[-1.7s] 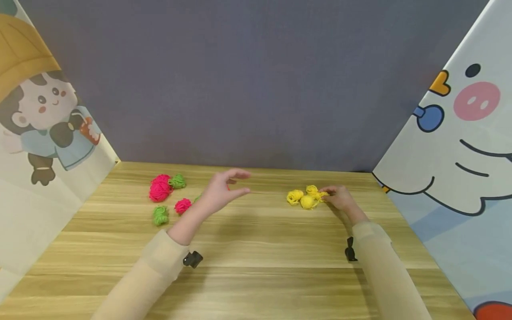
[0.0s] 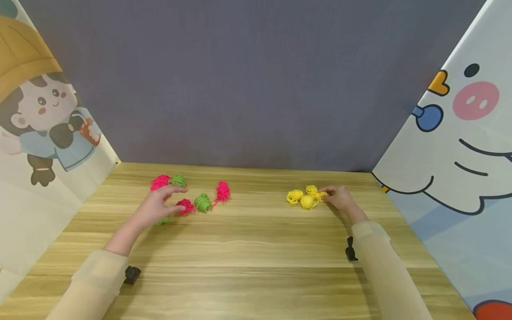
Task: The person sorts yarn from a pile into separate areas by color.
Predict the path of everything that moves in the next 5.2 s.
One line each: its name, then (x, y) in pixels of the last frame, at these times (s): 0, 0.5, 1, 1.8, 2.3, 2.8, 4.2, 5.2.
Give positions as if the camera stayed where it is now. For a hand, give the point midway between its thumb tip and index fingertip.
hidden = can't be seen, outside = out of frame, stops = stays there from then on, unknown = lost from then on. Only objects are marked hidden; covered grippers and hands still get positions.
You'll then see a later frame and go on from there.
small pink yarn ball: (186, 207) (186, 207) (186, 207) (185, 206) (187, 201) (195, 199) (239, 194) (268, 198)
left hand: (185, 200) (185, 205) (186, 208) (185, 207) (189, 204) (195, 202) (239, 197) (269, 201)

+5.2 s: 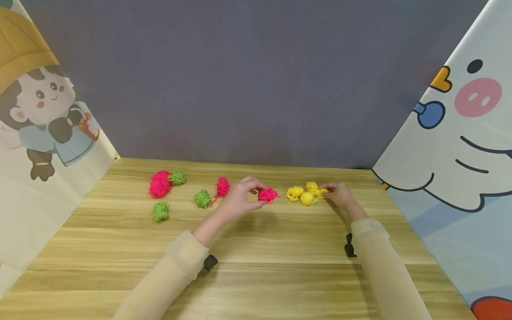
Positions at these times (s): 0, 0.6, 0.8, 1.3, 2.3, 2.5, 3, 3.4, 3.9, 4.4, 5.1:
small pink yarn ball: (268, 195) (280, 203) (281, 206) (288, 211) (287, 216) stops
left hand: (269, 198) (282, 205) (284, 208) (290, 213) (289, 217) (289, 215) (286, 208) (277, 201) (263, 193) (248, 185) (234, 181)

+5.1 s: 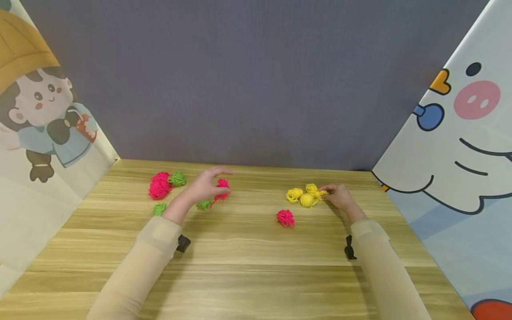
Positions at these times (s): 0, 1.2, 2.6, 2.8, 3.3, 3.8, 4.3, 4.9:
pink yarn ball with loose tail: (222, 188) (223, 187) (225, 189) (227, 191) (230, 189) (232, 185) (237, 186) (249, 193)
left hand: (233, 183) (228, 184) (228, 191) (227, 191) (229, 189) (231, 186) (236, 187) (245, 194)

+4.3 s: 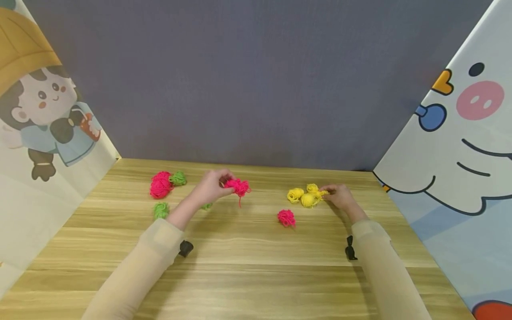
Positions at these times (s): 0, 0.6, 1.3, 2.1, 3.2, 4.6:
pink yarn ball with loose tail: (238, 187) (249, 193) (267, 208) (285, 221) (287, 230) (285, 231)
left hand: (237, 187) (246, 194) (265, 210) (282, 225) (284, 234) (257, 208)
right hand: (324, 195) (325, 194) (325, 194) (325, 194) (325, 194) (332, 185)

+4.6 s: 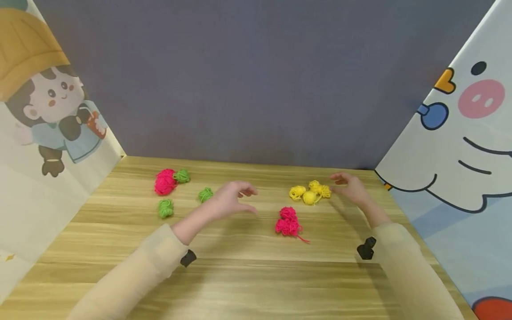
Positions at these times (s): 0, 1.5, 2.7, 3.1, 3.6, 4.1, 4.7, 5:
left hand: (259, 204) (178, 166) (168, 175) (168, 178) (165, 180) (164, 181) (158, 176) (160, 172)
right hand: (334, 183) (306, 216) (288, 230) stops

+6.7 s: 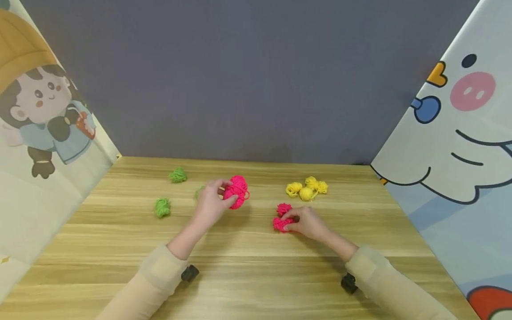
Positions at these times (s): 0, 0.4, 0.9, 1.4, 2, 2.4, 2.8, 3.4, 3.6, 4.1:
large pink yarn ball: (235, 192) (252, 198) (265, 206) (269, 211) stops
left hand: (236, 192) (253, 198) (266, 207) (271, 211) (271, 213) (268, 211) (261, 204) (237, 195) (225, 191) (200, 188)

